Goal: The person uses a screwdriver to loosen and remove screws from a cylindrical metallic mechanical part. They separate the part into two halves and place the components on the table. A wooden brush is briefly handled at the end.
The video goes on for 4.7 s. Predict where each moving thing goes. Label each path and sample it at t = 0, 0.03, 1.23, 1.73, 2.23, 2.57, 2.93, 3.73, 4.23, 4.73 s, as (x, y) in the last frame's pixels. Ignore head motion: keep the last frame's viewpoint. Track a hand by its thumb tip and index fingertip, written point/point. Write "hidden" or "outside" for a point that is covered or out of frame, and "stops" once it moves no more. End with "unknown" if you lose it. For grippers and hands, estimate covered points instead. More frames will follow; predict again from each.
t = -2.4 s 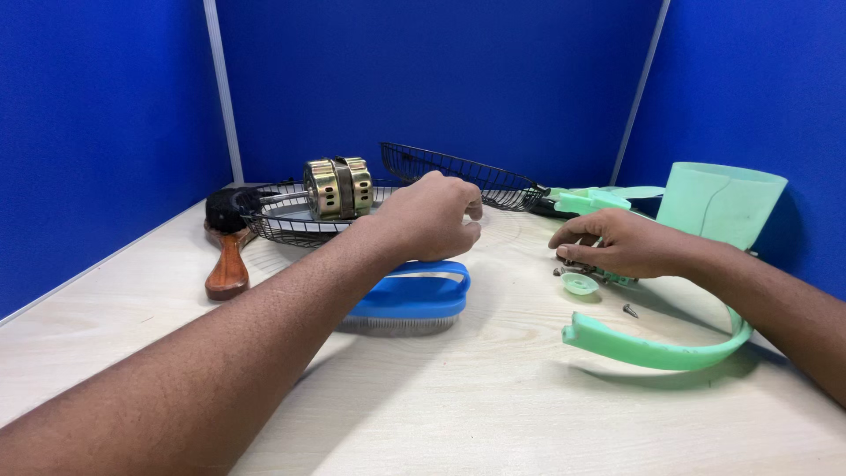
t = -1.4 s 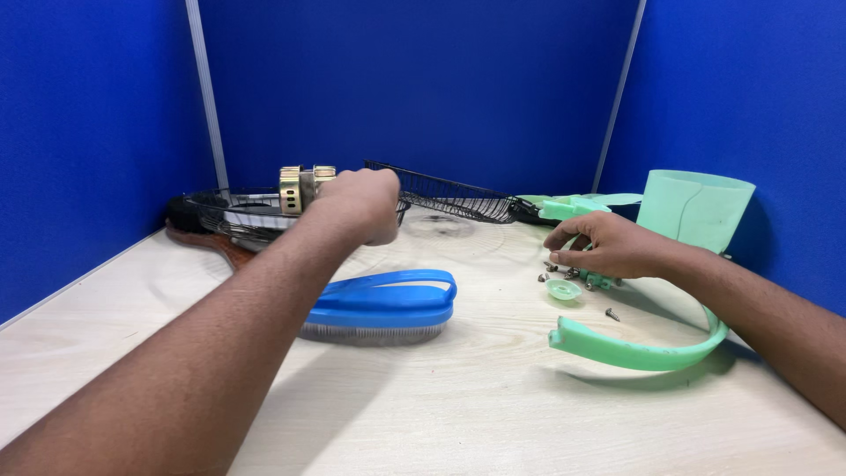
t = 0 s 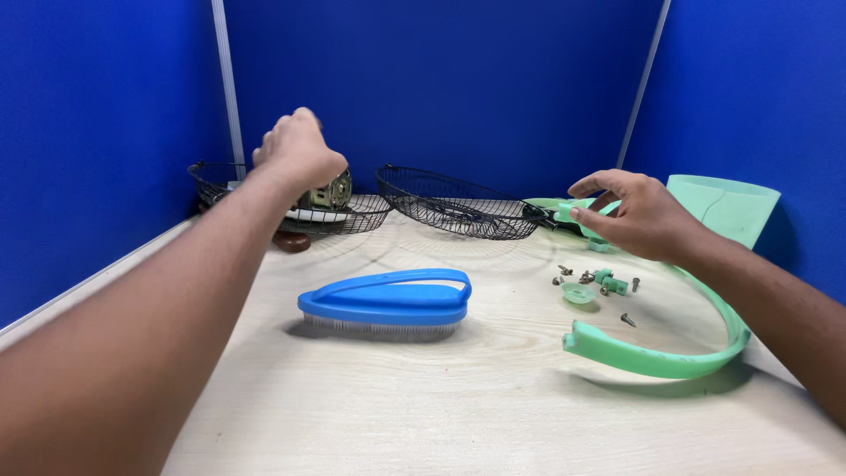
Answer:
brass-colored fan motor: (324, 189) (323, 191) (339, 120) (535, 211) (510, 268) (491, 265) (485, 265) (484, 269) (478, 273) (468, 272)
curved green plastic bracket: (694, 364) (694, 364) (694, 364) (694, 364) (694, 364) (694, 364) (694, 364) (660, 329) stops
blue scrub brush: (385, 305) (385, 305) (385, 305) (385, 305) (385, 305) (378, 283) (367, 279) stops
green fan blade: (575, 212) (575, 212) (575, 212) (575, 212) (575, 212) (575, 212) (575, 212) (575, 212) (575, 212) (577, 195)
left hand: (337, 173)/(308, 131) (332, 172)/(291, 129) (355, 118)/(314, 122) (528, 210)/(503, 198) (477, 267)/(512, 227) (437, 259)/(487, 214) (466, 195)/(469, 207) (450, 215)/(451, 219) (530, 264)/(486, 233) (503, 268)/(491, 227)
right hand: (576, 217)/(576, 197) (571, 219)/(571, 200) (578, 232)/(576, 224) (579, 241)/(575, 238) (554, 270)/(529, 237) (545, 275)/(527, 238) (561, 243)/(544, 231) (573, 237)/(565, 225) (552, 238)/(559, 212) (569, 236)/(572, 221)

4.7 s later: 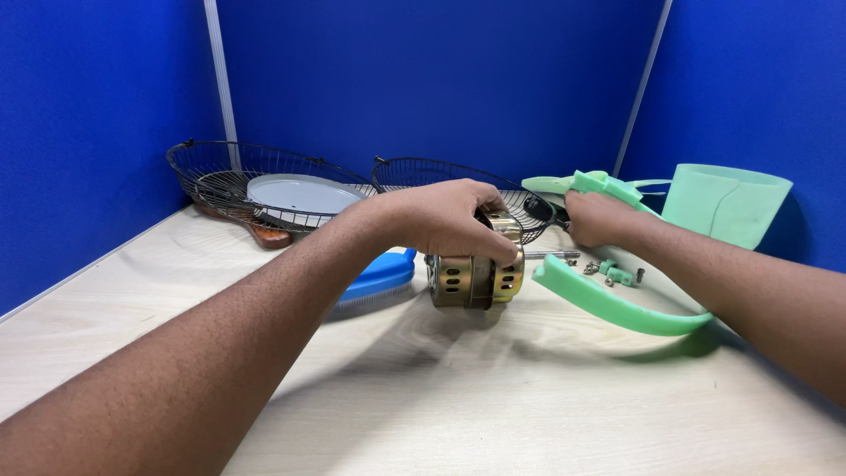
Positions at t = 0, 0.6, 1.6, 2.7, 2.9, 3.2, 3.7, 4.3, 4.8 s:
brass-colored fan motor: (475, 267) (475, 271) (471, 231) (489, 266) (483, 269) (469, 263) (450, 256) (421, 246) (425, 243)
black-handled screwdriver: (547, 212) (608, 220) (700, 121) (648, 133) (634, 154) (622, 164) (641, 197) (562, 237) (562, 235)
curved green plastic bracket: (668, 324) (674, 337) (690, 250) (527, 209) stops
green fan blade: (596, 186) (569, 200) hidden (604, 185) stops
left hand: (511, 262)/(496, 220) (507, 262)/(498, 211) (630, 266)/(643, 247) (537, 299)/(484, 236) (524, 311)/(482, 235) (494, 323)/(492, 224) (463, 303)/(482, 216) (452, 290)/(441, 200) (461, 284)/(442, 201)
right hand: (570, 228)/(573, 212) (575, 219)/(600, 236) (693, 132)/(694, 117) (643, 131)/(635, 113) (632, 143)/(627, 115) (640, 142)/(633, 126) (696, 197)/(670, 179) (590, 252)/(562, 229) (598, 251)/(577, 231)

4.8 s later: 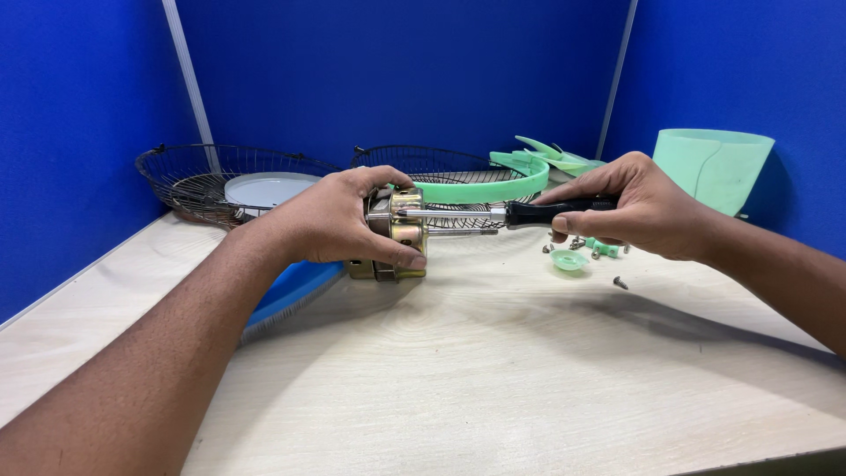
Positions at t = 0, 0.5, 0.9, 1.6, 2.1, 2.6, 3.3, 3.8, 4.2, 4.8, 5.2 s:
left hand: (427, 269)/(409, 189) (428, 270)/(407, 186) (427, 270)/(408, 187) (427, 271)/(408, 187) (427, 269)/(408, 186) (428, 269)/(409, 187) (427, 270)/(406, 186) (424, 265)/(404, 186) (422, 266)/(406, 185) (427, 263)/(403, 183) (420, 249)/(412, 182)
right hand: (562, 227)/(542, 209) (559, 207)/(542, 207) (555, 211)/(538, 211) (557, 212)/(539, 210) (556, 214)/(538, 210) (557, 213)/(539, 207) (554, 214)/(536, 208) (542, 234)/(539, 210) (533, 206)/(533, 242) (545, 230)/(525, 205) (552, 228)/(537, 209)

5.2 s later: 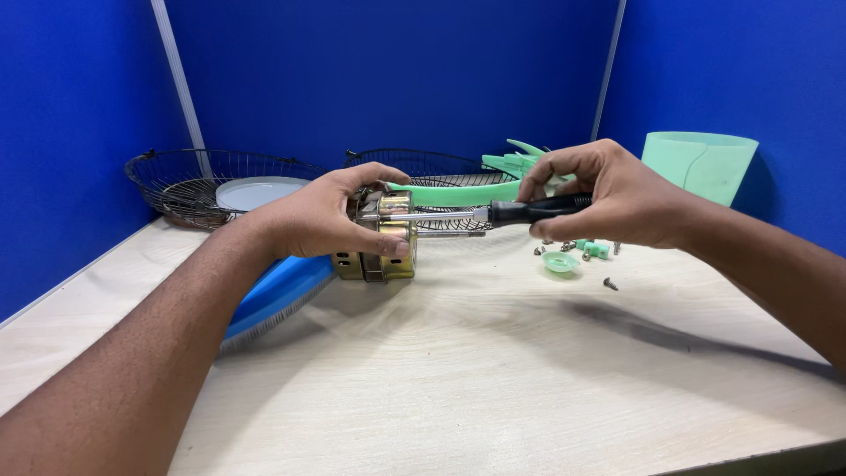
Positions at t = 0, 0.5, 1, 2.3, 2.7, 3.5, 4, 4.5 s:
left hand: (416, 251)/(408, 185) (403, 253)/(399, 186) (411, 249)/(399, 187) (342, 222)/(345, 214) (358, 215)/(353, 216) (350, 223)/(341, 215) (363, 223)/(351, 216) (368, 223)/(357, 216)
right hand: (546, 229)/(532, 211) (539, 235)/(517, 218) (541, 219)/(528, 221) (533, 236)/(520, 213) (544, 223)/(534, 207) (524, 223)/(519, 207) (543, 202)/(536, 208) (554, 209)/(545, 205)

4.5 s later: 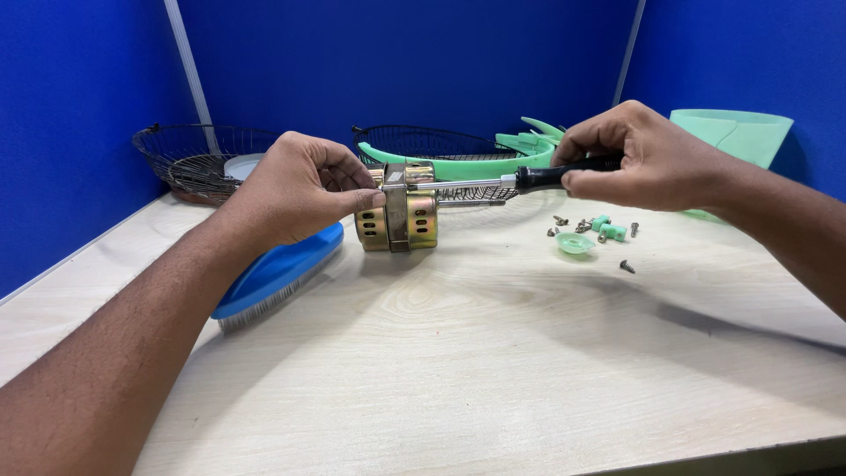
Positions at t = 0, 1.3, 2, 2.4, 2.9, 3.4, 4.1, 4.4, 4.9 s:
black-handled screwdriver: (529, 178) (523, 184) (522, 187) stops
left hand: (380, 201)/(368, 194) (374, 188)/(372, 173) (372, 181)/(375, 176) (369, 174)/(373, 174) (371, 173)/(374, 173) (372, 172)/(372, 174) (372, 175)/(374, 176) (373, 175)/(376, 177) (373, 192)/(377, 179)
right hand: (576, 188)/(567, 184) (559, 196)/(551, 188) (554, 203)/(550, 183) (553, 205)/(550, 197) (554, 209)/(555, 193) (557, 211)/(551, 189) (557, 211)/(549, 189) (559, 204)/(550, 184) (554, 212)/(545, 188)

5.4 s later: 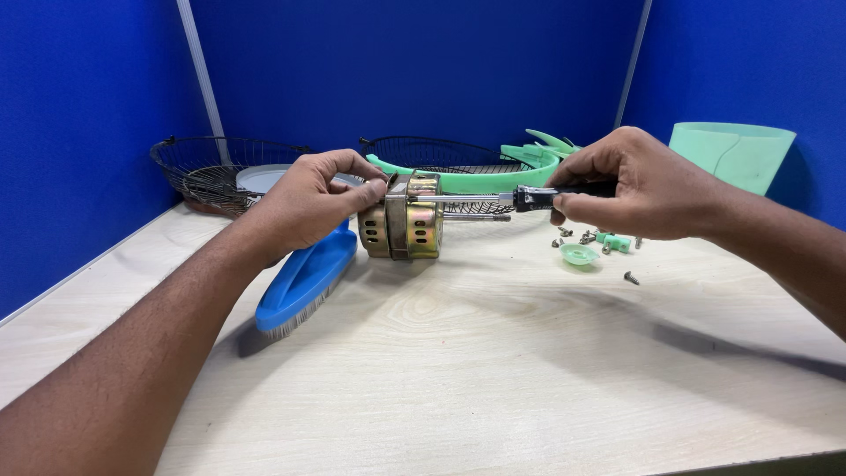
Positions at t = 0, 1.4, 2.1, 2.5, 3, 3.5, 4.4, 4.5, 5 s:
black-handled screwdriver: (525, 198) (532, 199) (400, 167) (419, 164) (574, 194) (592, 205) (586, 160) (582, 165) (575, 169)
long metal screw: hidden (388, 198) (401, 197) hidden hidden hidden (574, 213) stops
left hand: (380, 195)/(384, 189) (367, 181)/(358, 184) (358, 172)/(369, 192) (357, 172)/(360, 185) (586, 275)/(572, 275) (595, 267)/(588, 255) (565, 227)/(561, 220) (564, 229)/(561, 222) (560, 216)/(559, 214)
right hand: (566, 210)/(550, 200) (568, 218)/(558, 195) (420, 207)/(427, 210) (445, 203)/(449, 205) (597, 232)/(594, 229) (628, 248)/(622, 246) (593, 207)/(591, 207) (593, 210)/(590, 211) (586, 214)/(582, 214)

